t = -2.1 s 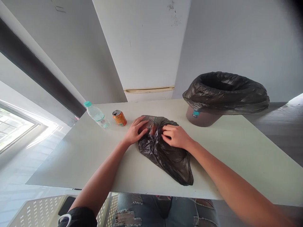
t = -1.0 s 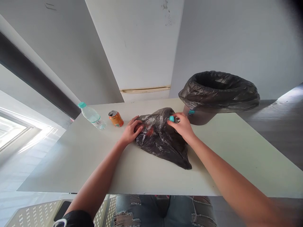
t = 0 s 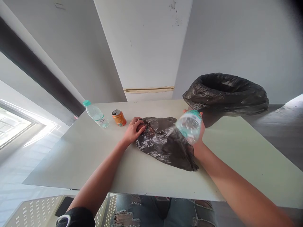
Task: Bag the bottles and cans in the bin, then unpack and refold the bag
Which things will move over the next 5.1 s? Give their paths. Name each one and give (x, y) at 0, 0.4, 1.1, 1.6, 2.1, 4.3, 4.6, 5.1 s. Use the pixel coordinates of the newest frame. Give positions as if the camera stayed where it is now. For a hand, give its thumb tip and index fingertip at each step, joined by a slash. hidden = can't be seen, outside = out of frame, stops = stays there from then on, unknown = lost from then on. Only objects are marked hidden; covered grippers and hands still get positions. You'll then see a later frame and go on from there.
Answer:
black plastic trash bag: (165, 143) (165, 143) (165, 148) (162, 148) (162, 145) (166, 139) (150, 142) (165, 135)
clear plastic bottle with teal cap: (173, 116) (161, 110) (137, 113) (65, 105) (84, 133) (80, 133) stops
orange soda can: (152, 131) (152, 131) (152, 131) (152, 131) (152, 131) (188, 126) (194, 126) (188, 151)
left hand: (145, 126)/(144, 124) (141, 124)/(141, 119) (135, 123)/(125, 115) (98, 121)/(89, 121) (101, 138)/(91, 138) (130, 151)/(133, 145) (120, 150)/(120, 144) (156, 166)/(164, 153)

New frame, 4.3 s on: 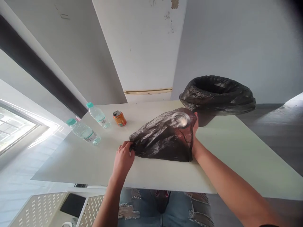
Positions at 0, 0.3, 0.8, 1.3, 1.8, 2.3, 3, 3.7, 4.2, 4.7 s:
black plastic trash bag: (163, 137) (149, 141) (161, 133) (187, 138) (187, 138) (187, 138) (187, 138) (170, 142) (169, 169) (161, 130)
orange soda can: (181, 125) (186, 125) (179, 145) (155, 150) (113, 137) (110, 138) stops
left hand: (130, 149)/(133, 143) (120, 148)/(121, 143) (153, 162)/(160, 150) (156, 160)/(151, 145) (119, 140)/(112, 138) (119, 141)/(105, 138) (139, 160)/(137, 168) (165, 150)/(153, 139) (127, 155)/(125, 146) (101, 110)/(97, 104)
right hand: (195, 111)/(180, 113) (198, 111)/(184, 113) (198, 132)/(174, 126) (164, 158)/(150, 139) (159, 139)/(152, 134) (160, 138)/(153, 136) (146, 157)/(156, 157) (184, 134)/(179, 135) (215, 172)/(210, 165) (205, 117)/(198, 118)

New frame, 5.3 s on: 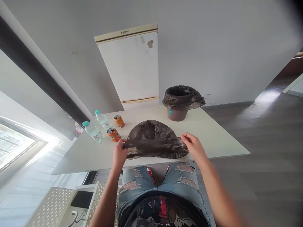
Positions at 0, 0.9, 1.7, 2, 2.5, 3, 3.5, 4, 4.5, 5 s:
black plastic trash bag: (154, 140) (155, 145) (143, 159) (149, 153) (155, 142) (157, 143) (157, 145) (160, 149) (156, 146) (152, 142)
left hand: (125, 150)/(127, 143) (134, 153)/(133, 147) (117, 151)/(119, 145) (117, 150)/(118, 140) (133, 144)/(135, 139) (150, 151)/(147, 141) (156, 124)/(154, 119) (158, 129)/(155, 124) (141, 131)/(141, 126) (166, 149)/(164, 138)
right hand: (181, 137)/(182, 142) (164, 130)/(161, 130) (147, 133)/(148, 131) (161, 125)/(161, 126) (178, 123)/(178, 125) (180, 127)/(179, 128) (166, 119)/(162, 116) (161, 126)/(159, 123) (161, 126)/(161, 122) (162, 125)/(163, 121)

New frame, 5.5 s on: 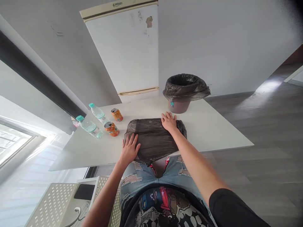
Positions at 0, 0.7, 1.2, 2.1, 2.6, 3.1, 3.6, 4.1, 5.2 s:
black plastic trash bag: (154, 138) (154, 136) (154, 138) (156, 136) (154, 132) (154, 130) stops
left hand: (139, 144)/(137, 135) (131, 141)/(130, 134) (141, 168)/(142, 153) (129, 136)/(131, 137) (140, 130)/(138, 123) (155, 137)/(152, 124) (154, 131)/(149, 121) (147, 129)/(145, 122) (130, 133)/(128, 127)
right hand: (162, 118)/(162, 115) (176, 133)/(173, 126) (180, 156)/(173, 143) (182, 132)/(179, 133) (172, 125)/(172, 127) (161, 134)/(159, 124) (161, 126)/(157, 121) (157, 128)/(156, 122) (173, 121)/(171, 116)

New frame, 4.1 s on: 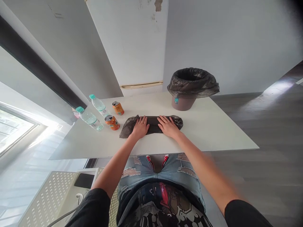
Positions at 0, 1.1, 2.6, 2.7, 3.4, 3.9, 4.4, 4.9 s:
black plastic trash bag: (151, 125) (153, 126) (163, 127) (164, 128) (170, 125) (160, 124) (146, 130) (145, 131)
left hand: (148, 125)/(146, 118) (131, 128)/(129, 121) (142, 131)/(139, 126) (143, 132)/(141, 124) (146, 133)/(145, 126) (147, 134)/(146, 127) (134, 126)/(139, 123) (135, 132)/(142, 126)
right hand: (159, 124)/(157, 119) (175, 119)/(174, 114) (188, 120)/(185, 115) (191, 118)/(189, 114) (204, 116)/(191, 116) (165, 117)/(163, 116) (146, 136)/(144, 126) (149, 131)/(148, 124)

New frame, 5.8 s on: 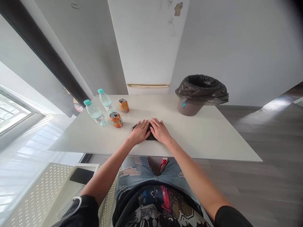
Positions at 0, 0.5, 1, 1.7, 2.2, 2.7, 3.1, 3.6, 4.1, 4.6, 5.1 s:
black plastic trash bag: (149, 132) (148, 132) (148, 132) (148, 132) (148, 132) (148, 131) (149, 139) (150, 144) (149, 140) (151, 140) (149, 138)
left hand: (150, 132)/(150, 122) (148, 133)/(147, 124) (148, 134)/(148, 124) (148, 134)/(147, 124) (148, 134)/(147, 124) (143, 138)/(143, 134) (142, 158)/(143, 143) (136, 150)/(139, 150) (135, 139)/(135, 137) (149, 144)/(152, 137) (147, 145)/(151, 136)
right hand: (151, 127)/(149, 121) (150, 130)/(148, 122) (149, 130)/(148, 124) (149, 131)/(148, 124) (149, 131)/(148, 124) (156, 134)/(154, 132) (159, 155)/(156, 142) (166, 152)/(161, 152) (162, 138)/(161, 139) (163, 136)/(160, 134) (149, 145)/(148, 135)

